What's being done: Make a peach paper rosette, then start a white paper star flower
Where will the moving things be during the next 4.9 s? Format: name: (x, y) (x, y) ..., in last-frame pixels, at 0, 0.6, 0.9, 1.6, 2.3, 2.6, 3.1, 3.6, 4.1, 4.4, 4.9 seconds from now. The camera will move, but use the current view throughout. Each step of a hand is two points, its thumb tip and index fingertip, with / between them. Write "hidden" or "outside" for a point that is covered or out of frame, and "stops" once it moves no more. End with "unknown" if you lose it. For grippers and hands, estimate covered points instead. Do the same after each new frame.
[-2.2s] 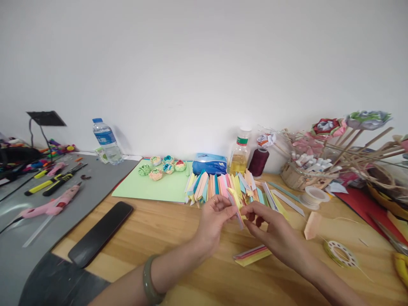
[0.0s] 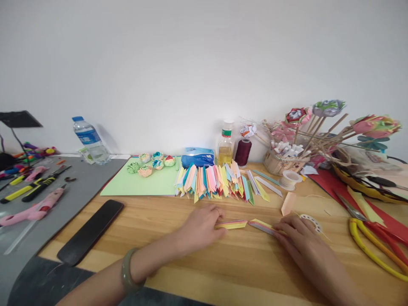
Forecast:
pale lavender folded paper strip: hidden hidden hidden hidden hidden hidden hidden hidden (213, 163) (195, 172) (191, 171)
left hand: (222, 229)/(222, 224) (224, 227)/(229, 224) (228, 216)/(226, 218) (224, 187)/(225, 192) (217, 180)/(216, 185) (213, 176)/(211, 181) (199, 164)/(199, 170) (198, 163)/(197, 169) (198, 163)/(200, 164) (202, 167)/(203, 163) (196, 167)/(196, 164)
right hand: (274, 233)/(271, 233) (272, 235)/(270, 238) (267, 205)/(265, 207) (237, 172)/(238, 171) (234, 166)/(233, 163) (234, 164)/(234, 161) unknown

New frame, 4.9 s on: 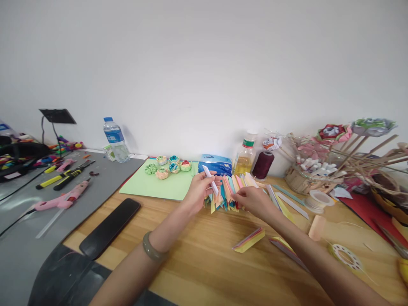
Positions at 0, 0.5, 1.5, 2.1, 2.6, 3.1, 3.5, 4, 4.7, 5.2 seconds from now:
pale lavender folded paper strip: (211, 180) (216, 179) (229, 189) (231, 193) hidden hidden hidden hidden hidden hidden
pink folded paper strip: hidden (233, 174) (233, 188) (233, 192) (230, 193) (229, 191) (219, 179) (205, 171) (208, 174) hidden
peach folded paper strip: hidden hidden hidden hidden hidden (255, 189) (255, 189) (255, 187) (233, 174) (222, 179)
left hand: (217, 177)/(217, 173) (220, 176)/(222, 174) (235, 186)/(239, 184) (236, 188)/(240, 185) (235, 187)/(241, 190) (233, 187)/(236, 188) (223, 176)/(225, 176) (207, 165)/(210, 164) (210, 168)/(213, 167) (226, 177)/(230, 177)
right hand: (232, 196)/(233, 195) (236, 182)/(238, 192) (240, 199)/(244, 211) (239, 201)/(242, 212) (243, 202)/(244, 211) (264, 197)/(265, 205) (266, 196)/(267, 202) (256, 189)/(255, 192) (239, 176)/(238, 183) (228, 187)/(230, 194)

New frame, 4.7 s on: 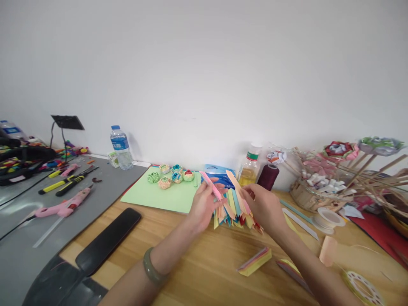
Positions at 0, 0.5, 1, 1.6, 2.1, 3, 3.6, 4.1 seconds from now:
peach folded paper strip: (237, 188) (226, 194) (224, 194) (210, 184) (208, 183) (222, 195) hidden hidden
yellow folded paper strip: hidden hidden hidden hidden (235, 196) (235, 186) (229, 198) (238, 213)
left hand: (214, 181)/(217, 180) (230, 192)/(235, 191) (226, 190)/(229, 192) (211, 179)/(214, 178) (208, 178)/(211, 177) (224, 190)/(226, 190) (230, 196)/(235, 193) (245, 211)/(249, 216)
right hand: (243, 190)/(242, 197) (233, 202)/(234, 210) (260, 204)/(260, 211) (260, 212)/(254, 212) (237, 206)/(239, 201) (247, 194)/(244, 194) (240, 219)/(230, 212) (263, 224)/(255, 210)

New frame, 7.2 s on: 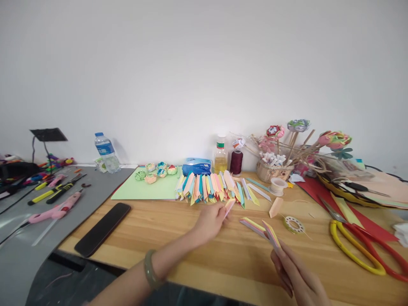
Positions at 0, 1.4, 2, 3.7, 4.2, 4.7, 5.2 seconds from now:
stack of folded pastel paper strips: (228, 208) (227, 216) (232, 239) (220, 249) (222, 257) (211, 250) (210, 251)
left hand: (226, 208)/(232, 217) (237, 222)/(248, 226) (232, 243)/(235, 232) (227, 253)/(220, 231) (228, 247)/(238, 259) (218, 240)/(231, 250) (214, 235)/(217, 246)
right hand: (275, 250)/(261, 239) (234, 241)/(238, 212) (254, 247)/(236, 229) (246, 258)/(230, 242) (239, 276)/(226, 259) (244, 289)/(225, 263) (262, 232)/(254, 225)

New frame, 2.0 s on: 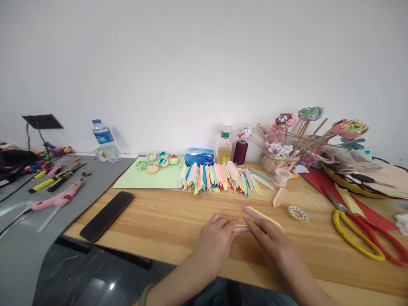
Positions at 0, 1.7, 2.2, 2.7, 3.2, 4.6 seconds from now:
stack of folded pastel paper strips: (264, 219) (264, 219) (264, 219) (264, 219) (255, 215) (230, 232)
stack of folded pastel paper strips: (241, 228) (234, 236) (238, 244) (222, 238) (223, 240) (220, 230)
left hand: (238, 231)/(241, 221) (235, 241)/(227, 220) (238, 236)/(247, 247) (226, 229)/(238, 238) (222, 224)/(224, 234) (228, 229)/(236, 223)
right hand: (260, 235)/(242, 218) (254, 246)/(238, 231) (247, 262)/(234, 247) (250, 274)/(231, 250) (268, 221)/(259, 214) (247, 250)/(238, 232)

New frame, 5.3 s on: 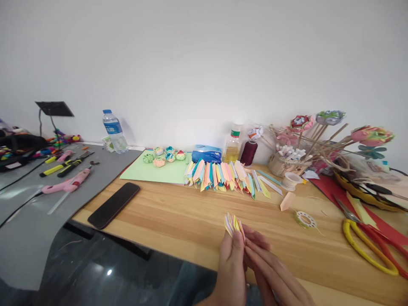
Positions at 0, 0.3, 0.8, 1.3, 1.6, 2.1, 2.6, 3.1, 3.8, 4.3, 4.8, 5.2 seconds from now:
stack of folded pastel paper strips: (238, 228) (246, 243) (257, 255) (259, 250) (257, 252) (257, 254) (264, 262) (254, 241) (242, 222) (240, 225) stops
left hand: (239, 228)/(255, 235) (247, 230)/(258, 240) (271, 257)/(270, 269) (269, 255)/(267, 268) (261, 249)/(268, 264) (267, 258)/(268, 276) (270, 269)/(259, 285) (254, 249)/(258, 240) (237, 224)/(240, 218) (236, 226)/(240, 223) (234, 226)/(236, 224) (234, 228)/(237, 226)
right hand: (256, 272)/(243, 251) (276, 253)/(268, 233) (265, 246)/(251, 237) (263, 249)/(250, 237) (266, 250)/(250, 238) (261, 247)/(253, 252) (267, 284)/(248, 239) (268, 243)/(256, 238) (255, 228)/(242, 220) (256, 231)/(241, 223) (255, 233)/(240, 223) (255, 234)/(240, 226)

